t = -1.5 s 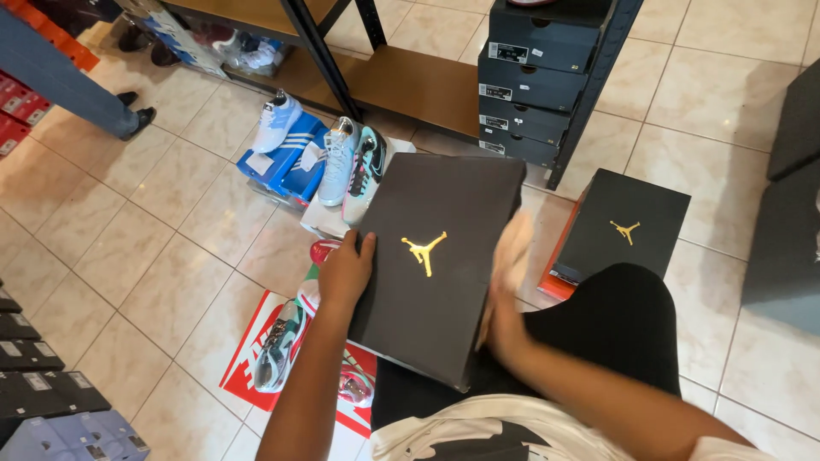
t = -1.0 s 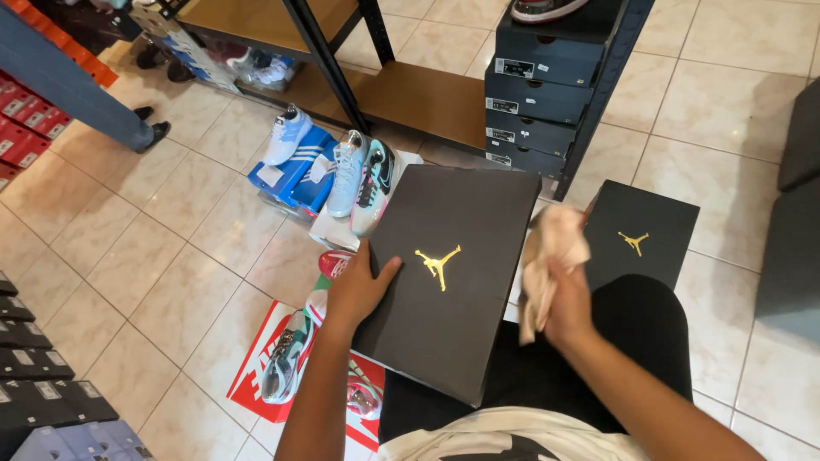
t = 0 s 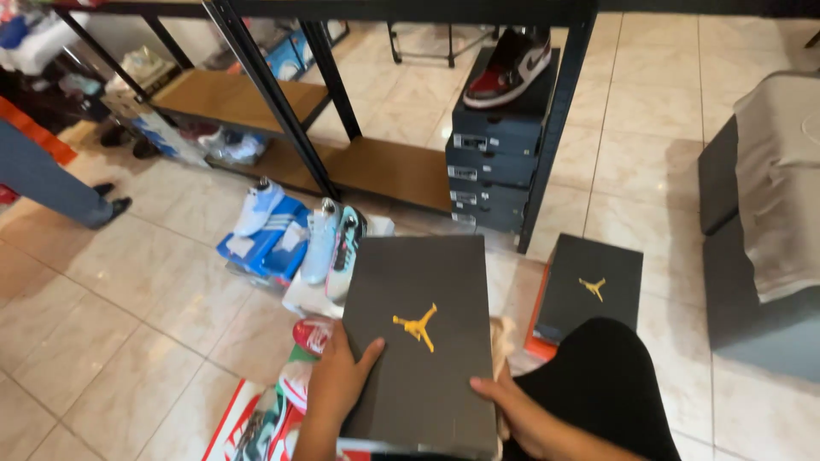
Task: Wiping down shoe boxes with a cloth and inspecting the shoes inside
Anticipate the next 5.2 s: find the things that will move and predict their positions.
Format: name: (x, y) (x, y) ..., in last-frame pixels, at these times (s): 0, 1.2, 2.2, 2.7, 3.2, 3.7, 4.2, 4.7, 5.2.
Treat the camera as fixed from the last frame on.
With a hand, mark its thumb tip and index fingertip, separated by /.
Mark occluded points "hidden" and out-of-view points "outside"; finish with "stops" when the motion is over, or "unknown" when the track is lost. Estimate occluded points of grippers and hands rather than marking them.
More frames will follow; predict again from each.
black Jordan shoe box with gold logo: (418, 339) (439, 322) (433, 342) (423, 362) (432, 363) (432, 359) (436, 362) (431, 370) (443, 348)
beige cloth: (500, 348) (558, 394) (555, 329) (563, 280) (710, 336) (541, 336) (575, 430) (561, 357) (539, 324)
left hand: (380, 343)/(340, 321) (403, 347)/(393, 320) (413, 272)/(390, 276) (408, 292)/(383, 297) (409, 299)/(385, 300) (412, 294)/(388, 298) (417, 297)/(391, 302) (397, 306)/(372, 312) (389, 304)/(367, 314)
right hand: (479, 381)/(484, 348) (541, 372)/(523, 336) (538, 347)/(538, 316) (555, 279)/(568, 271) (711, 341)/(698, 339) (540, 348)/(528, 333) (570, 457)/(558, 459) (553, 337)/(548, 338) (527, 335)/(516, 327)

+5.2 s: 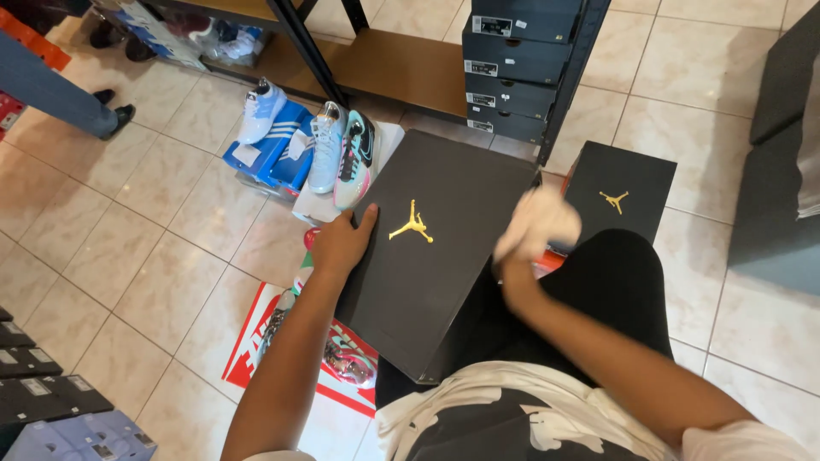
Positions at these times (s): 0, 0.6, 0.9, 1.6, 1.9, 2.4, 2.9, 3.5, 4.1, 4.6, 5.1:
black Jordan shoe box with gold logo: (433, 250) (427, 238) (429, 235) (447, 231) (458, 243) (439, 249) (424, 225) (482, 231) (518, 224) (527, 234) (526, 235)
beige cloth: (538, 224) (525, 198) (472, 350) (405, 274) (419, 277) (342, 285) (334, 238) (564, 177) (574, 172) (635, 150) (629, 94)
left hand: (375, 205)/(353, 217) (370, 207)/(350, 218) (363, 207)/(345, 209) (357, 226)/(347, 198) (390, 281)/(381, 212) (319, 291)/(332, 276) (316, 196)/(308, 167) (548, 208)/(572, 169) (559, 206)/(585, 161) (632, 195)/(668, 140) (622, 134)/(640, 70)
right hand: (525, 235)/(514, 227) (526, 197)/(523, 186) (475, 364)/(475, 348) (495, 204)/(526, 152) (515, 215)/(539, 167) (508, 209)/(518, 159) (478, 166)/(478, 141) (546, 153)/(522, 105) (766, 145)/(710, 36) (796, 194)/(726, 115) (745, 202)/(708, 134)

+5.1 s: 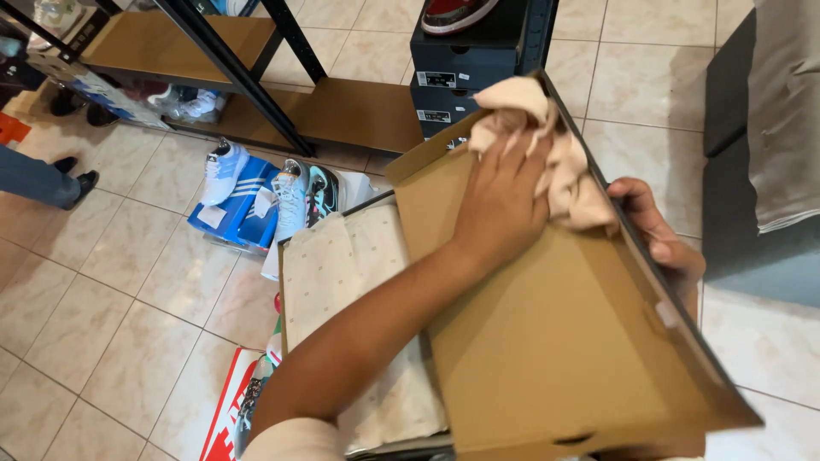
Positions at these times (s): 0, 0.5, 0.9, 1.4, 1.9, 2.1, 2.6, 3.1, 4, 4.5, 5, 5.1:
black Jordan shoe box with gold logo: (468, 301) (460, 303) (460, 301) (462, 300) (460, 295) (452, 301) (458, 302) (470, 296) (465, 296) (459, 294) (483, 296) (484, 292)
beige cloth: (545, 154) (593, 252) (623, 296) (611, 306) (613, 270) (580, 246) (472, 180) (458, 203) (563, 213) (590, 319) (485, 255) (487, 277)
left hand: (544, 192)/(546, 137) (587, 280)/(592, 220) (616, 343)/(634, 276) (589, 349)/(621, 302) (597, 330)/(620, 270) (567, 290)/(582, 237) (473, 230)/(461, 179) (467, 253)/(455, 203) (548, 254)/(561, 199) (568, 375)/(604, 316) (492, 305)/(485, 238) (492, 339)/(485, 265)
right hand: (652, 256)/(613, 192) (631, 256)/(619, 206) (651, 256)/(637, 207) (646, 254)/(630, 208) (658, 243)/(641, 197) (648, 248)/(628, 206) (611, 284)/(627, 242) (648, 241)/(625, 203) (633, 246)/(615, 203) (638, 247)/(617, 201) (657, 240)/(636, 200) (660, 240)/(635, 199)

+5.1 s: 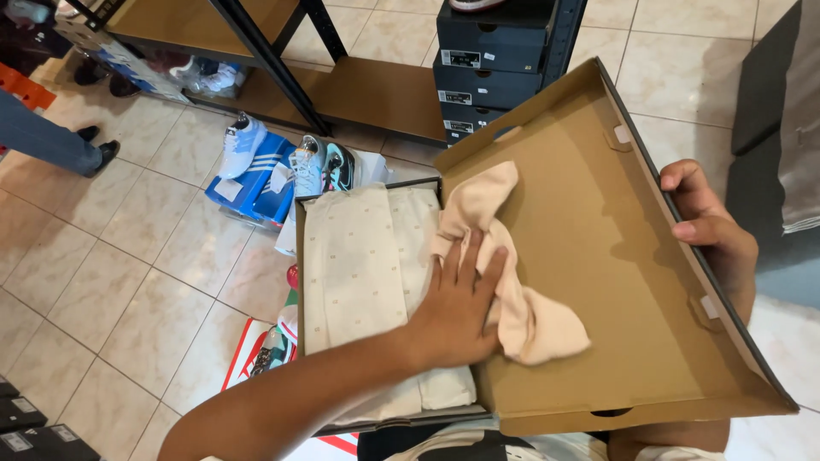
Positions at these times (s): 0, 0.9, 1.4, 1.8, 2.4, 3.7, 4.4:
black Jordan shoe box with gold logo: (500, 275) (495, 269) (497, 274) (477, 282) (482, 276) (472, 269) (490, 274)
beige cloth: (502, 262) (522, 306) (484, 217) (564, 264) (629, 344) (668, 340) (503, 303)
left hand: (503, 323)/(502, 249) (513, 375)/(529, 293) (492, 282)/(490, 210) (544, 311)/(573, 241) (584, 410)/(639, 365) (614, 368)/(669, 326) (461, 353)/(477, 317)
right hand: (688, 232)/(665, 190) (683, 235)/(664, 192) (693, 239)/(676, 194) (665, 247)/(647, 196) (688, 250)/(671, 194) (672, 241)/(664, 192) (683, 250)/(668, 198)

